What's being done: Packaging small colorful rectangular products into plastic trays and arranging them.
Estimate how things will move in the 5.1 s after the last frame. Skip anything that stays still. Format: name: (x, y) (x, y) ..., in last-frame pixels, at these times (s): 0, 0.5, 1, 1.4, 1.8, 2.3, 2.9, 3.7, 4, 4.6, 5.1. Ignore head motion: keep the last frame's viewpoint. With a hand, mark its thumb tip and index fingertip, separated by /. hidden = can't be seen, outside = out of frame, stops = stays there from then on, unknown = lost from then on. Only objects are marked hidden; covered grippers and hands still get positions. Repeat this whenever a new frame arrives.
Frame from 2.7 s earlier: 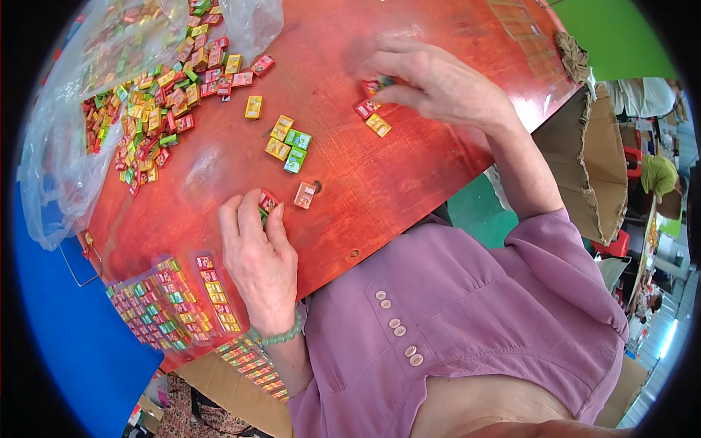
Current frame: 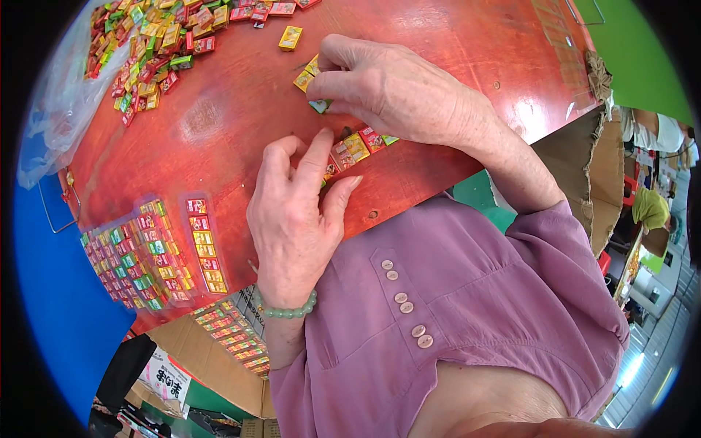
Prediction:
small green box: (320, 104) (325, 116) (331, 129) (335, 158) (340, 151) (342, 160) outside outside outside outside outside
small pink box: (342, 155) (328, 165) (319, 166) (321, 169) (330, 164) hidden hidden outside outside outside outside
small yellow box: (356, 148) (356, 148) (356, 148) (356, 147) (356, 147) (393, 47) outside outside outside outside outside
small red box: (372, 139) (372, 139) (373, 140) (373, 141) (373, 142) hidden hidden hidden hidden outside outside
handful of red and green boxes: (328, 174) (288, 180) (282, 186) (282, 186) (292, 176) hidden hidden hidden hidden outside outside
small green box: (389, 139) hidden hidden hidden hidden hidden hidden hidden hidden hidden outside
left hand: (345, 183)/(321, 135) (334, 175)/(320, 143) (322, 178)/(304, 150) (324, 180)/(305, 151) (335, 177)/(319, 134) (337, 176)/(327, 144) outside outside outside (376, 16)/outside (358, 13)/outside
right hand: (335, 111)/(319, 93) (339, 118)/(318, 103) (327, 145)/(324, 123) (338, 150)/(343, 130) (374, 166)/(354, 126) (367, 170)/(354, 143) outside outside outside (436, 3)/outside outside

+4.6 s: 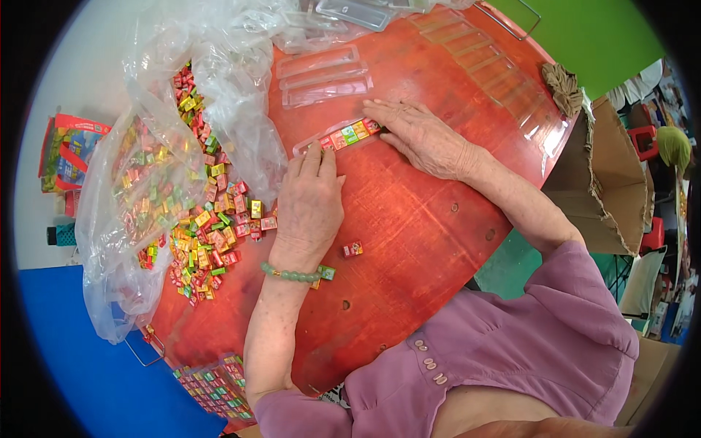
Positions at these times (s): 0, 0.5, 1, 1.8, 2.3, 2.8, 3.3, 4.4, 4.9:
small yellow box: (360, 130) (361, 133) (355, 136) (356, 139) (390, 177) hidden hidden hidden hidden
small red box: (371, 126) (371, 129) (365, 131) (368, 135) (400, 171) hidden hidden hidden hidden
small green box: hidden (383, 125) (381, 127) (379, 131) (412, 165) (422, 177) (245, 341) hidden hidden
clear plastic tray: (338, 139) (348, 139) (342, 142) (348, 142) (381, 180) (401, 194) (254, 361) (243, 376) (245, 378)
set of clear plastic trays: (323, 76) (323, 76) (323, 76) (320, 80) (353, 106) (383, 114) (369, 110) stops
left hand: (341, 183)/(327, 149) (326, 187)/(311, 152) (327, 186)/(312, 151) (364, 162)/(341, 123) (386, 197)/(377, 158) (396, 210)/(388, 191) (268, 365)/(237, 360) (254, 372)/(222, 379) (255, 374)/(226, 373)
right hand: (383, 141)/(365, 107) (386, 134)/(378, 117) (378, 137)/(369, 124) (311, 93)/(308, 65) (347, 129)/(333, 92) (401, 119)/(384, 90) (410, 91)/(400, 78) (406, 100)/(398, 92) (405, 101)/(400, 94)

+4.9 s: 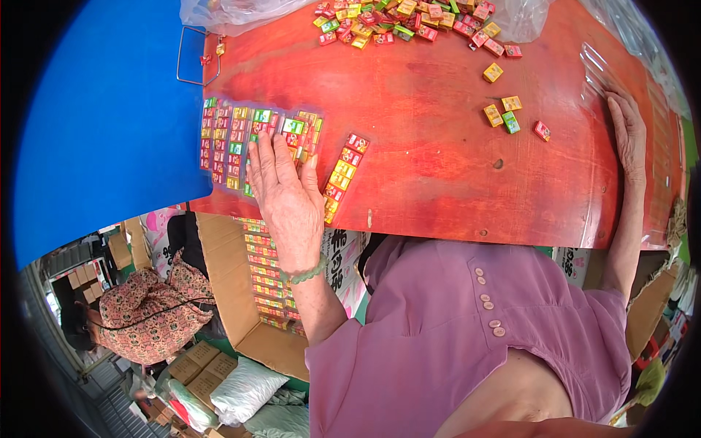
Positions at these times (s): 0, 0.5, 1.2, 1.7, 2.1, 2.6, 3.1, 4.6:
clear plastic tray: (286, 157) (283, 155) (282, 148) (254, 150) stops
tray of red and yellow boxes: (341, 177) (341, 177) (341, 177) (341, 177) (341, 177) (341, 177) (351, 177) (285, 144)
left hand: (305, 160)/(275, 134) (296, 157)/(287, 151) (295, 147)/(289, 150) (313, 158)/(252, 142) (306, 165)/(252, 149) (355, 185)/(327, 159) (367, 183)/(344, 156) (306, 151)/(271, 130)

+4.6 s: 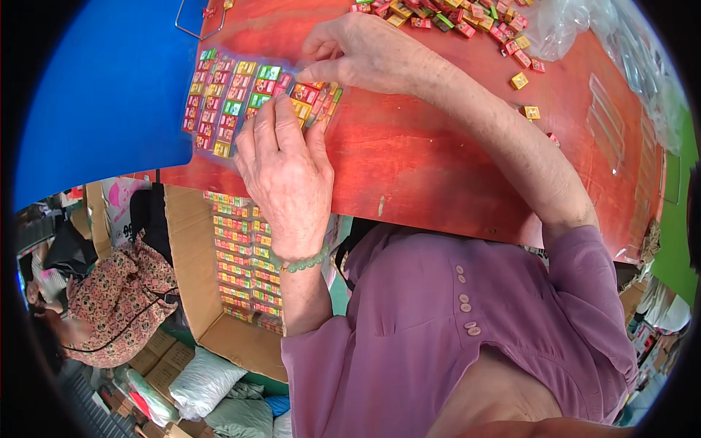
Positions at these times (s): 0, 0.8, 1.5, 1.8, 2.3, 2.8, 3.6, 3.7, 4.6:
tray of red and yellow boxes: (300, 112) (291, 132) (290, 135) (291, 135) (292, 135) (301, 137) (308, 131) (304, 132) (290, 131)
left hand: (315, 125)/(281, 93) (301, 177)/(252, 159) (299, 189)/(263, 181) (298, 187)/(265, 180) (305, 199)/(267, 187) (318, 196)/(273, 185) (330, 165)/(300, 135) (327, 163)/(295, 135) (356, 196)/(304, 172)
right hand: (300, 85)/(312, 58) (308, 86)/(314, 68) (303, 82)/(312, 73) (297, 78)/(308, 59) (289, 76)/(302, 60) (293, 76)/(305, 58) (309, 68)/(307, 55) (305, 68)/(305, 54) outside

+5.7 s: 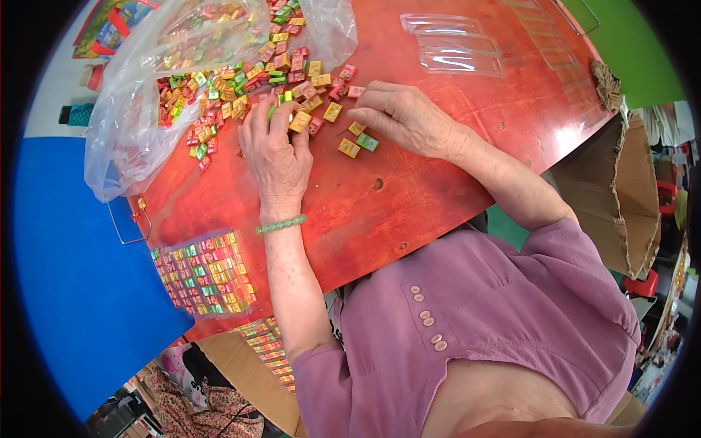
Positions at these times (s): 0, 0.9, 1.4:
left hand: (302, 121)/(292, 103) (312, 122)/(311, 104) (309, 119)/(305, 95)
right hand: (354, 118)/(356, 112) (350, 125)/(351, 120) (391, 126)/(388, 119)

